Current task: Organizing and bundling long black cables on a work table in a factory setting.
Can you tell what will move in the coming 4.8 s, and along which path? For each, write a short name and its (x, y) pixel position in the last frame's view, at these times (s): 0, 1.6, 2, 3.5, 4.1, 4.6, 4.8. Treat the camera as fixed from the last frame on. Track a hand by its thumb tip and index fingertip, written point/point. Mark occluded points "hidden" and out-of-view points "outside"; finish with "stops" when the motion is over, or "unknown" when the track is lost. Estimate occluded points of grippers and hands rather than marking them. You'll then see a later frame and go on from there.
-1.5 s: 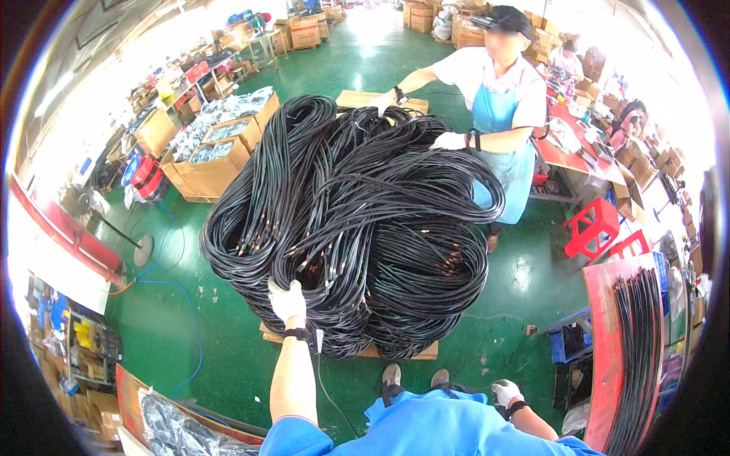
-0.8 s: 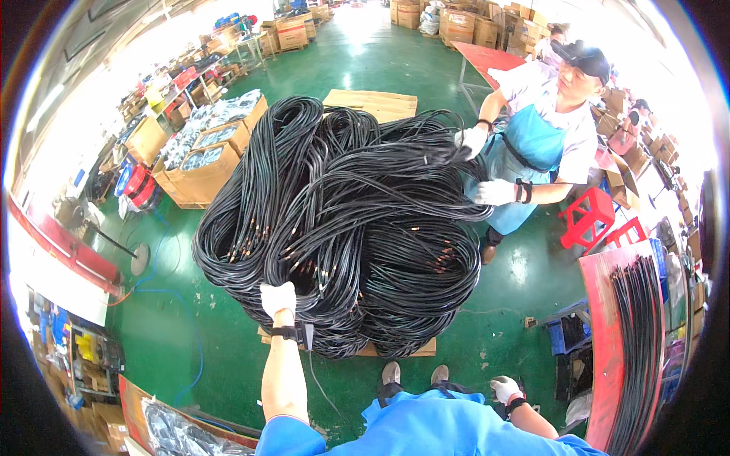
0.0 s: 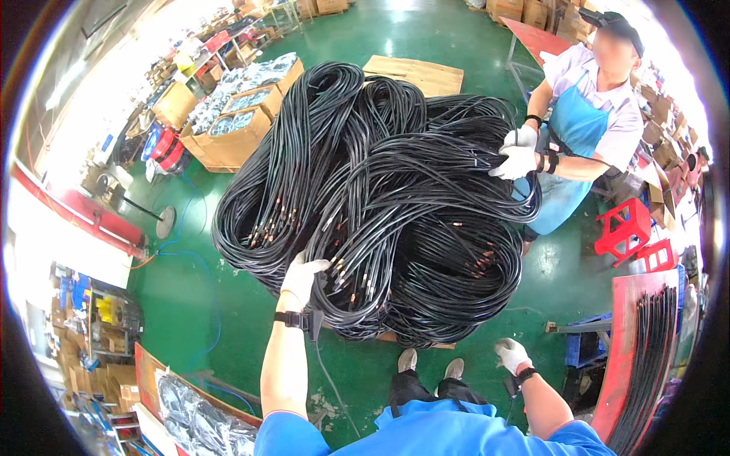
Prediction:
bundle of long black cables: (388, 199) (513, 238) (470, 237) (572, 451) hidden hidden hidden
left hand: (323, 265)/(318, 253) (429, 389)/(433, 381) (431, 390)/(433, 385) outside/(538, 435) outside outside outside
right hand: (496, 348)/(496, 344) (535, 248)/(529, 248) (510, 226)/(501, 227) (621, 434)/(614, 433) unknown

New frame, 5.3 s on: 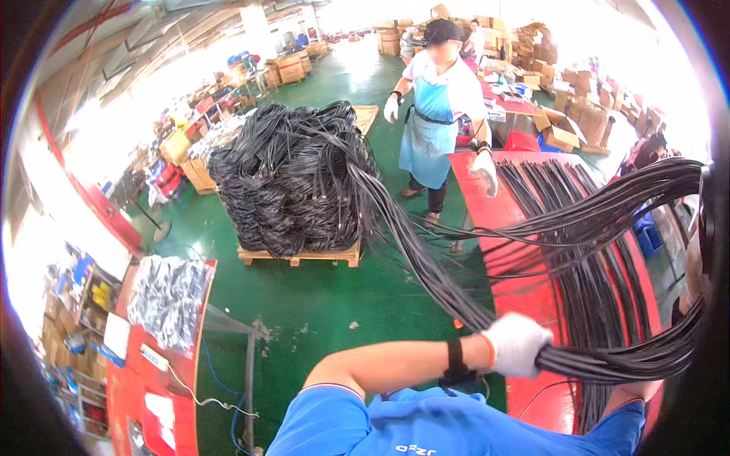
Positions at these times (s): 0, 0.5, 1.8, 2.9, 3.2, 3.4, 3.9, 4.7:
bundle of long black cables: (639, 359) (576, 250) (467, 156) (553, 243) (537, 288) (529, 311) (542, 390) (613, 448)
left hand: (529, 364)/(532, 349) (521, 366)/(512, 361) (477, 164)/(484, 175) (607, 295)/(609, 293) (508, 366)/(537, 350) (454, 449)/(487, 431) outside unknown
right hand: (663, 366)/(647, 378) (558, 130)/(560, 151) (476, 254)/(448, 254) (495, 395)/(497, 357) (514, 433)/(509, 424) (551, 409)/(535, 405) outside/(511, 440) unknown

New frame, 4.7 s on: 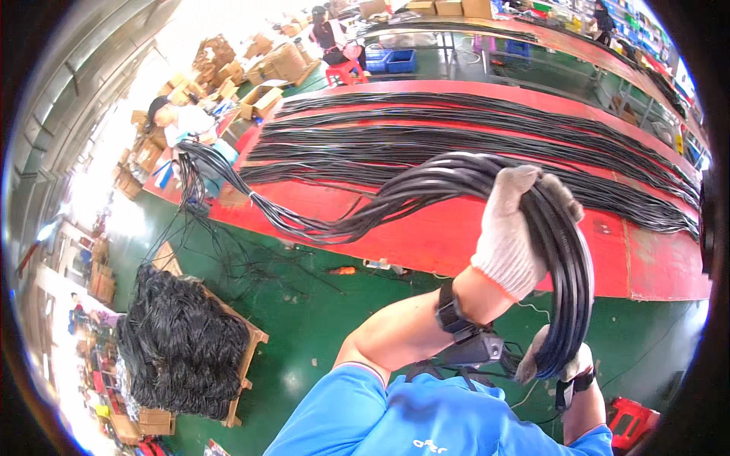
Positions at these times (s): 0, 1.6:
bundle of long black cables: (416, 188) (553, 176)
left hand: (529, 167)/(537, 178) (584, 255)/(589, 232)
right hand: (569, 375)/(537, 351) (623, 276)/(610, 267)

